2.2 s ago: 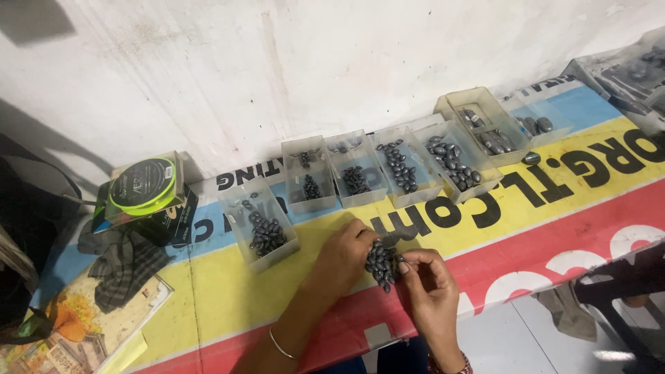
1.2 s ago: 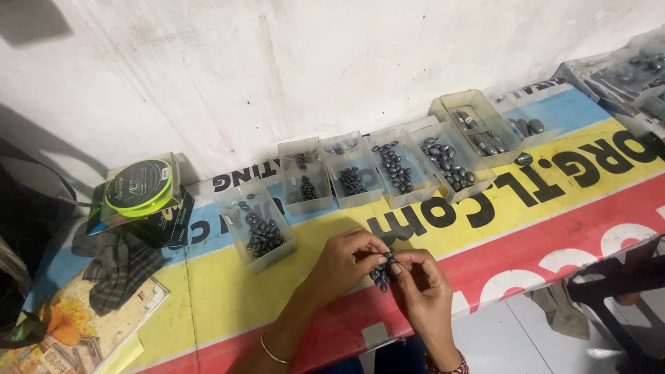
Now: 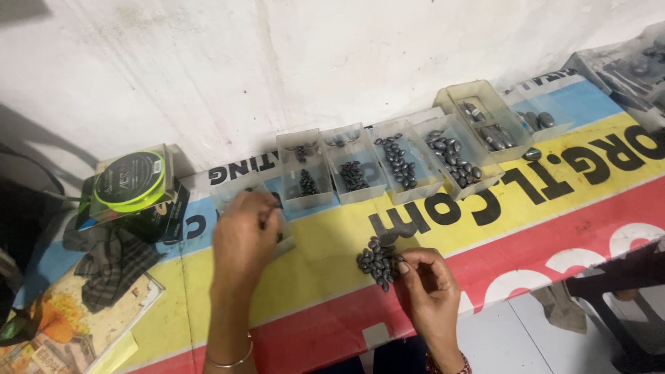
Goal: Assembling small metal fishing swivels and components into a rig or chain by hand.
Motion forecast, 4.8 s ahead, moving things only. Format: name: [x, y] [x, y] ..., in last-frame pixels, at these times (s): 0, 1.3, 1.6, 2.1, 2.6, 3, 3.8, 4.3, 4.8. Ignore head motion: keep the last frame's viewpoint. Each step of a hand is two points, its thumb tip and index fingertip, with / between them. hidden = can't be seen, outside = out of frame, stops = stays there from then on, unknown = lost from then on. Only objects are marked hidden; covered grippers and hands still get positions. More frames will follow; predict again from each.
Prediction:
left hand: [278, 216]/[281, 210] [366, 261]/[373, 252] [372, 266]/[384, 256] [280, 223]/[287, 208] [362, 255]/[359, 256] [362, 258]/[366, 256] [334, 236]/[339, 232] [334, 245]/[336, 250] [357, 263]/[360, 265]

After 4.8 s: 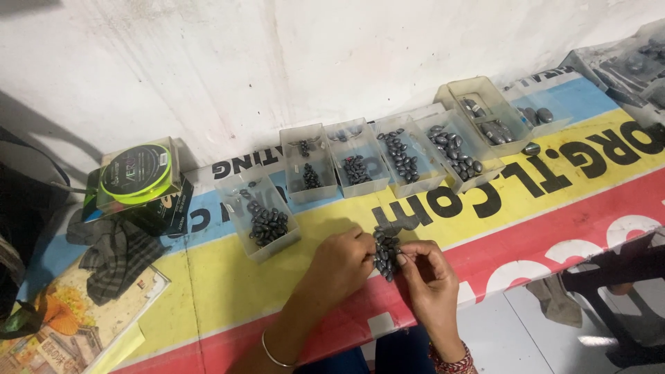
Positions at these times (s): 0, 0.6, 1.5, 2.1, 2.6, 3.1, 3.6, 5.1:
left hand: [362, 255]/[365, 257] [374, 256]/[385, 252] [298, 217]/[302, 212] [354, 238]/[359, 243] [308, 243]/[305, 225] [283, 198]/[288, 188] [378, 245]/[379, 237] [384, 252]/[391, 249]
right hand: [401, 257]/[400, 249] [396, 259]/[393, 254] [402, 257]/[402, 250] [401, 258]/[402, 249] [402, 258]/[402, 249] [402, 257]/[403, 250] [413, 255]/[415, 248] [400, 259]/[399, 252]

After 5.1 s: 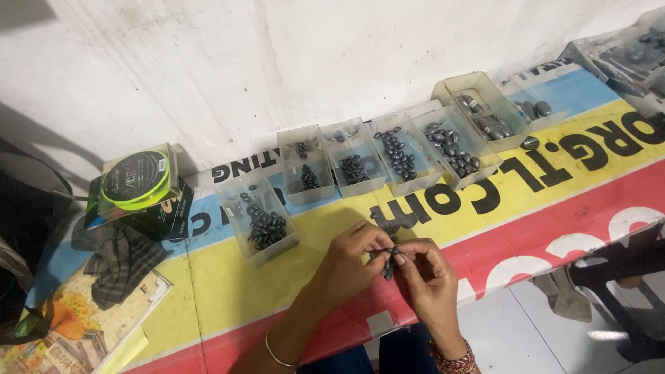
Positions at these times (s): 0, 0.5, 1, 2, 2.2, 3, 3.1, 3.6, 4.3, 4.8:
oval grey lead sinker: [396, 250] [394, 252] [413, 245] [395, 251] [392, 253] [402, 247] stops
left hand: [382, 251]/[389, 247] [379, 248]/[384, 243] [319, 216]/[320, 212] [382, 254]/[385, 251] [381, 254]/[382, 251] [371, 226]/[378, 218] [367, 225]/[378, 219] [391, 247]/[401, 239] [282, 203]/[285, 192] [351, 217]/[367, 199]
right hand: [399, 256]/[397, 250] [399, 259]/[397, 252] [415, 252]/[418, 243] [398, 258]/[396, 247] [396, 258]/[393, 248] [407, 252]/[406, 245] stops

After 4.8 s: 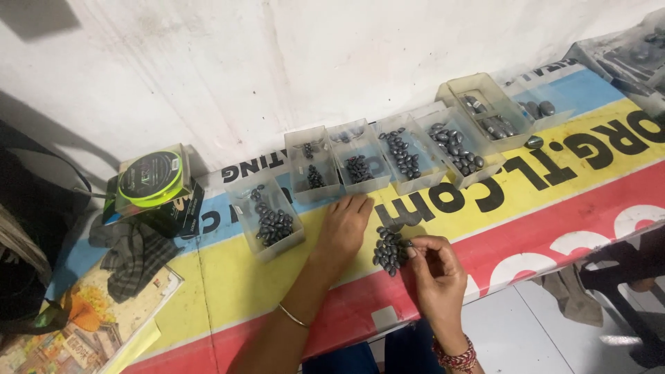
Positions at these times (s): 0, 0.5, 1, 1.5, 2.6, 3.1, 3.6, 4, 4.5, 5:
oval grey lead sinker: [407, 244] [407, 245] [405, 245] [408, 245] [409, 258] [397, 282] [417, 260] [418, 259] [418, 267] [385, 282]
oval grey lead sinker: hidden hidden hidden hidden [394, 248] [391, 281] hidden hidden hidden hidden
left hand: [356, 216]/[372, 199] [321, 203]/[326, 198] [336, 218]/[344, 203] [300, 204]/[306, 194] [389, 255]/[390, 248] [388, 287]/[388, 278] [298, 247]/[299, 238] [364, 264]/[364, 251] [373, 274]/[378, 266] [378, 285]/[378, 279]
right hand: [412, 251]/[412, 242] [411, 253]/[412, 243] [409, 251]/[409, 244] [411, 252]/[412, 243] [411, 265]/[411, 255] [402, 287]/[398, 279] [421, 268]/[417, 259] [421, 263]/[421, 255] [421, 271]/[418, 264] [390, 285]/[387, 280]

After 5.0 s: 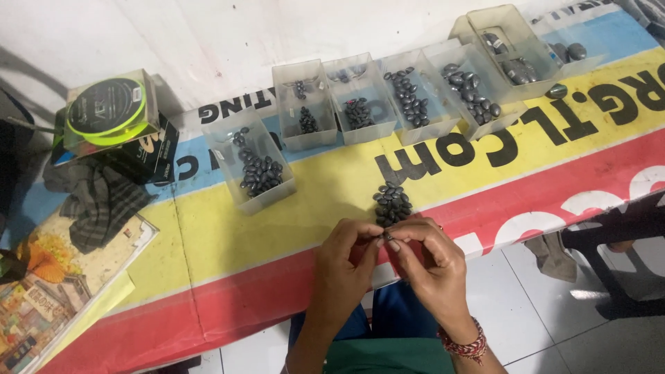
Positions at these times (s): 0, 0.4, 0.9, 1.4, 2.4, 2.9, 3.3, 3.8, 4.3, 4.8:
oval grey lead sinker: [389, 237] [390, 234] [410, 231] [412, 237] [390, 244] [422, 225] [422, 229] [401, 243] [391, 245] [420, 230]
oval grey lead sinker: [383, 236] [366, 230] hidden hidden hidden hidden hidden hidden hidden hidden
left hand: [380, 240]/[380, 233] [363, 233]/[362, 228] [346, 220]/[349, 209] [375, 234]/[385, 224] [362, 238]/[363, 232] [347, 208]/[352, 198] [375, 218]/[379, 204] [385, 240]/[388, 233] [381, 245]/[381, 238] [332, 230]/[332, 221]
right hand: [394, 241]/[390, 234] [395, 241]/[392, 232] [413, 237]/[413, 229] [414, 243]/[413, 235] [395, 246]/[392, 243] [426, 229]/[427, 224] [427, 232]/[426, 226] [406, 248]/[404, 242] [396, 249]/[392, 241] [423, 235]/[420, 230]

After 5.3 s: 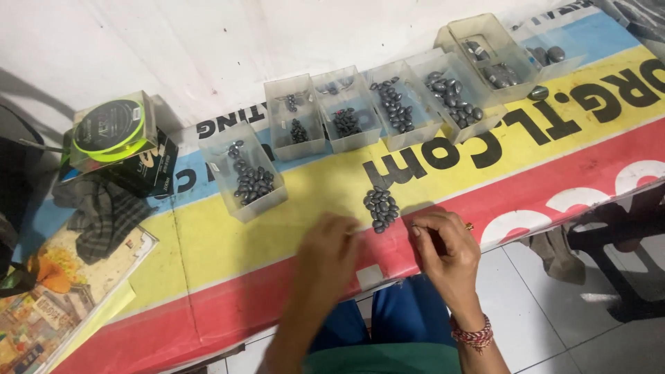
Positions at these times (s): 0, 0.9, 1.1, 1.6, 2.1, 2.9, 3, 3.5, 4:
oval grey lead sinker: [414, 225] [390, 253] [384, 248] [380, 242] [399, 235] [392, 246] [386, 247] [389, 244] [409, 239]
left hand: [355, 234]/[354, 225] [380, 257]/[380, 250] [374, 251]/[374, 246] [372, 250]/[369, 243] [264, 195]/[260, 179] [380, 246]/[382, 243] [374, 248]/[377, 245] [297, 220]/[299, 215] [366, 220]/[373, 206]
right hand: [416, 226]/[415, 222] [397, 257]/[392, 249] [390, 252]/[385, 244] [384, 246]/[381, 238] [402, 240]/[399, 231] [397, 251]/[394, 242] [391, 252]/[388, 243] [394, 250]/[394, 241] [412, 247]/[414, 235]

